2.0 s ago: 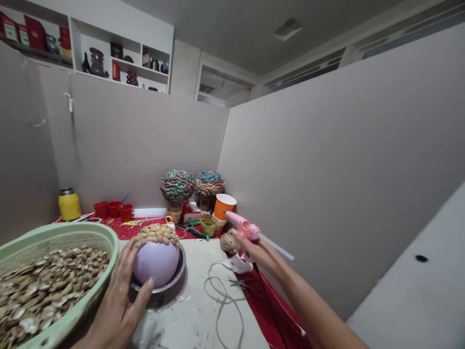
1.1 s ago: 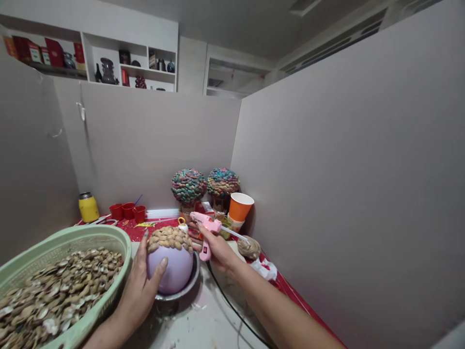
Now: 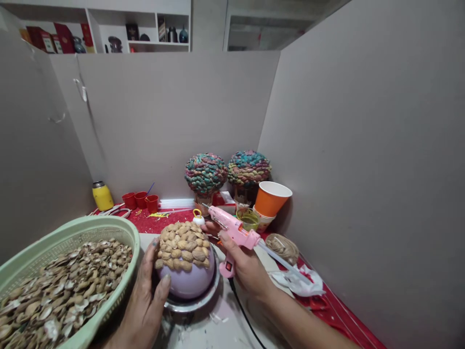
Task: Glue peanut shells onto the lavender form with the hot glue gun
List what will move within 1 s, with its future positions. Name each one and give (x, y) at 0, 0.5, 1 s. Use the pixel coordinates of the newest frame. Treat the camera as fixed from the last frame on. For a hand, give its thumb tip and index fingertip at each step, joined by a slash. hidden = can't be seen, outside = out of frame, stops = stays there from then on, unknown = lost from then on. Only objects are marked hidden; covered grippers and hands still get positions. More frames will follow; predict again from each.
pink hot glue gun: (233, 230) (233, 230) (243, 251)
right hand: (220, 234)/(210, 222) (220, 233)/(208, 224) (242, 258)/(205, 260)

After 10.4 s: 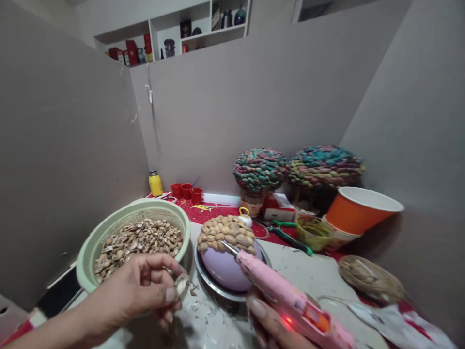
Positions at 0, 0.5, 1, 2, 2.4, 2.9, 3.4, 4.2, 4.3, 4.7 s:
pink hot glue gun: hidden (311, 278) (285, 305) (328, 313) (314, 291) (315, 290) (316, 292) (328, 300) (337, 313) (329, 339)
single peanut shell: (181, 286) (246, 293) (248, 316) (248, 309) (246, 253) hidden hidden (263, 271) (272, 307) (278, 347)
left hand: (181, 291)/(179, 280) (256, 303)/(240, 296) (253, 322)/(240, 314) (253, 323)/(243, 311) (236, 267)/(244, 258) (242, 260)/(249, 251) (237, 263)/(249, 259) (247, 280)/(262, 273) (269, 316)/(264, 297) (282, 344)/(272, 334)

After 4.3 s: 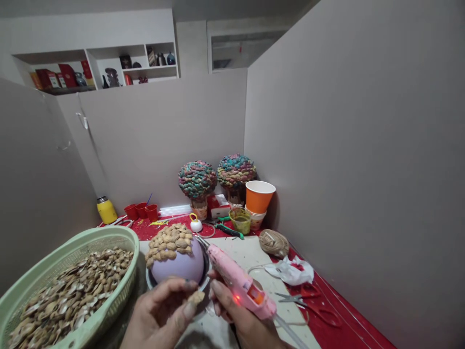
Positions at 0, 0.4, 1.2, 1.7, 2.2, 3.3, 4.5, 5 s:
pink hot glue gun: (239, 281) (228, 304) (250, 234) hidden hidden (235, 326) (227, 314) (227, 314)
single peanut shell: (197, 298) (199, 330) (191, 316) (184, 305) (181, 298) (180, 295) (180, 294) (179, 291)
left hand: (193, 306)/(192, 291) (198, 325)/(199, 322) (190, 324)/(189, 319) (179, 305)/(181, 302) (179, 299)/(180, 299) (179, 296)/(177, 293) (178, 296)/(177, 292) (176, 294)/(175, 290)
right hand: (213, 281)/(207, 278) (194, 307)/(211, 319) (234, 226)/(228, 233) unknown

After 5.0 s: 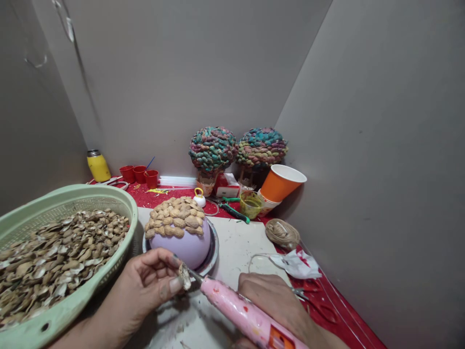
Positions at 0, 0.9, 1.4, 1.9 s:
single peanut shell: (185, 276) (183, 272) (181, 269) (180, 266)
left hand: (182, 281)/(178, 273) (179, 278)/(173, 268) (177, 273)/(172, 264) (174, 272)/(170, 262)

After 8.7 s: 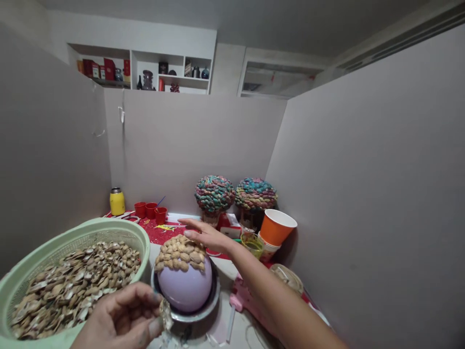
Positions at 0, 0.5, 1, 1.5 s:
single peanut shell: hidden (182, 297) (180, 278) (183, 280)
right hand: (184, 234)/(178, 221) (189, 241)/(190, 229) (193, 244)/(193, 238) (193, 245)/(193, 238)

